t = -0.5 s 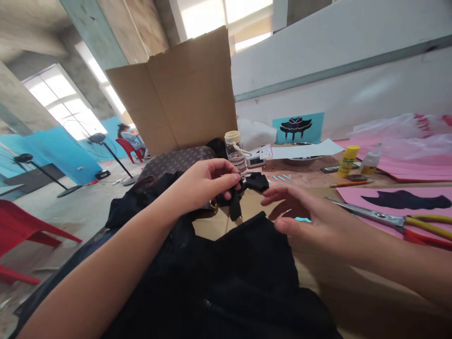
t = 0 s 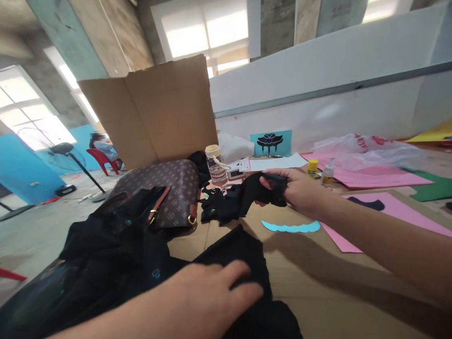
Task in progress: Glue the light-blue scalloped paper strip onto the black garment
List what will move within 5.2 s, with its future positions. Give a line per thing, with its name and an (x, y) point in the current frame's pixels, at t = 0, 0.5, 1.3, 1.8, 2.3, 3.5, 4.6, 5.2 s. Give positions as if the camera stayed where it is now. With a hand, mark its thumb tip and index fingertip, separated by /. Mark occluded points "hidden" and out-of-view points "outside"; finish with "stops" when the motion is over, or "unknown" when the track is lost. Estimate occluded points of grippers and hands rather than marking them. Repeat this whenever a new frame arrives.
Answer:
black garment with glitter prints: (205, 259) (205, 242) (271, 228) (284, 266) (281, 241) (301, 249) (259, 271) (267, 273)
left hand: (234, 312)/(253, 299) (178, 202)/(184, 202) (288, 251)/(292, 237) (277, 229)/(273, 219) (264, 205)/(258, 208) (304, 223)/(286, 202) (253, 245)/(254, 242) (265, 248)/(271, 241)
right hand: (255, 179)/(252, 187) (306, 148)/(299, 144) (351, 169)/(332, 170) (275, 208)/(260, 197) (294, 235)/(296, 238) (292, 195)/(294, 205) (361, 251)/(368, 249) (294, 269)/(299, 273)

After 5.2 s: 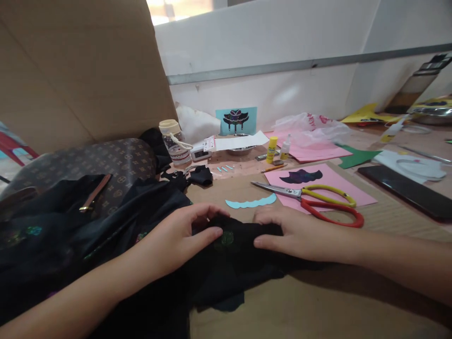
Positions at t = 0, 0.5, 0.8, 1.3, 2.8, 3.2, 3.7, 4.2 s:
black garment with glitter prints: (226, 252) (234, 247) (233, 246) (225, 252) (221, 223) (225, 222) (226, 216) (227, 211)
left hand: (224, 229)/(231, 220) (224, 222)/(225, 208) (219, 227)/(224, 199) (204, 237)/(218, 203) (225, 201)/(222, 196) (221, 204)/(222, 191) (215, 199)/(221, 199) (215, 198)/(211, 207)
right hand: (252, 242)/(256, 244) (269, 218)/(271, 223) (274, 219)/(275, 221) (273, 216)/(275, 213) (269, 192)/(266, 192) (270, 195)/(265, 195) (279, 202)/(269, 207) (270, 191)/(272, 197)

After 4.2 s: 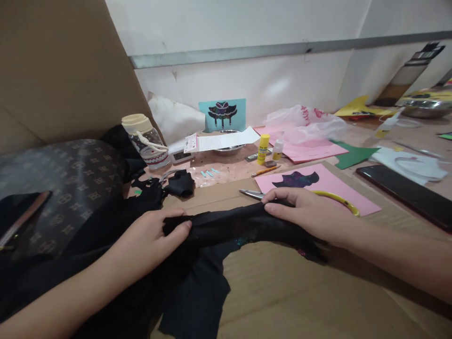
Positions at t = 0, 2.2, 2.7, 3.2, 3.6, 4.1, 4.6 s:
black garment with glitter prints: (208, 235) (197, 226) (188, 233) (188, 226) (182, 265) (188, 291) (189, 275)
left hand: (192, 219)/(189, 228) (187, 198)/(185, 196) (182, 193)/(181, 195) unknown
right hand: (262, 207)/(264, 212) (257, 192)/(254, 190) (268, 229)/(266, 222) (267, 205)/(263, 203) (265, 230)/(250, 225) (270, 237)/(261, 239) (264, 233)/(264, 235)

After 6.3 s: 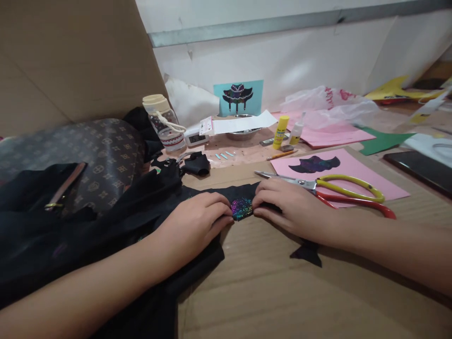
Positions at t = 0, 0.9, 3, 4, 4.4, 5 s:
black garment with glitter prints: (187, 207) (188, 207) (169, 235) (169, 276) stops
white glue bottle with yellow label: (298, 132) (298, 132) (298, 132) (314, 111) (313, 163) (280, 250)
small clear bottle cap with white ring: hidden hidden hidden (320, 86) (327, 106) (252, 210)
left hand: (232, 217)/(231, 217) (231, 221)/(233, 222) (243, 271)/(250, 245) (272, 249)/(265, 223) (268, 246)/(267, 227) (232, 205)/(258, 196)
right hand: (254, 209)/(254, 212) (257, 214)/(256, 212) (297, 138)/(305, 134) (305, 101)/(297, 106) (335, 139)/(292, 146) (292, 260)/(249, 237)

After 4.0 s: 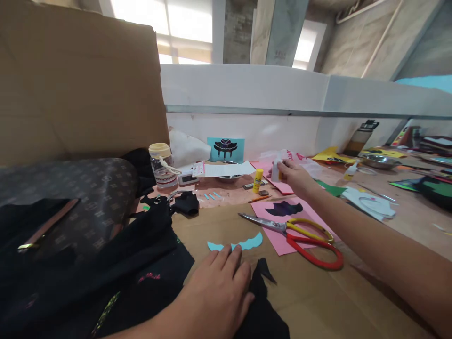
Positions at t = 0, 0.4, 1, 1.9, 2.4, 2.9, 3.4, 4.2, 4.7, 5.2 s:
white glue bottle with yellow label: (278, 169) (273, 213) (256, 285) (262, 220) (252, 232) (254, 209) (242, 204) (240, 225) (238, 228) (241, 217)
small clear bottle cap with white ring: (280, 154) (277, 178) (234, 248) (199, 209) (195, 224) (192, 228) stops
left hand: (253, 293)/(247, 265) (249, 290)/(249, 269) (220, 245)/(239, 237) (198, 204)/(194, 212) (191, 221)/(192, 212) (170, 227)/(186, 226) (211, 295)/(216, 270) (204, 284)/(221, 267) (217, 264)/(218, 264) (216, 266)/(220, 263)
right hand: (271, 163)/(267, 164) (282, 200)/(260, 200) (261, 287)/(232, 275) (260, 226)/(250, 220) (251, 239)/(244, 232) (252, 210)/(247, 206) (232, 204)/(233, 200) (227, 224)/(234, 225) (221, 239)/(235, 231) (230, 208)/(235, 223)

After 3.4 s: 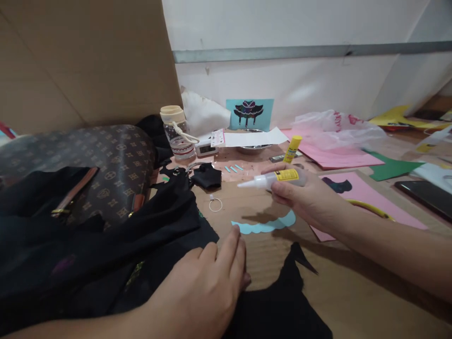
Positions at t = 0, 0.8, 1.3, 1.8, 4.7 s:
white glue bottle with yellow label: (280, 179) (277, 205) (277, 210) (279, 196) (277, 202)
left hand: (240, 275)/(243, 247) (231, 264)/(249, 245) (246, 245)/(245, 243) (245, 246)/(247, 242) (226, 249)/(243, 247)
right hand: (267, 178)/(266, 174) (259, 202)/(266, 204) (253, 220)/(269, 211) (265, 183)/(268, 202) (254, 204)/(262, 214)

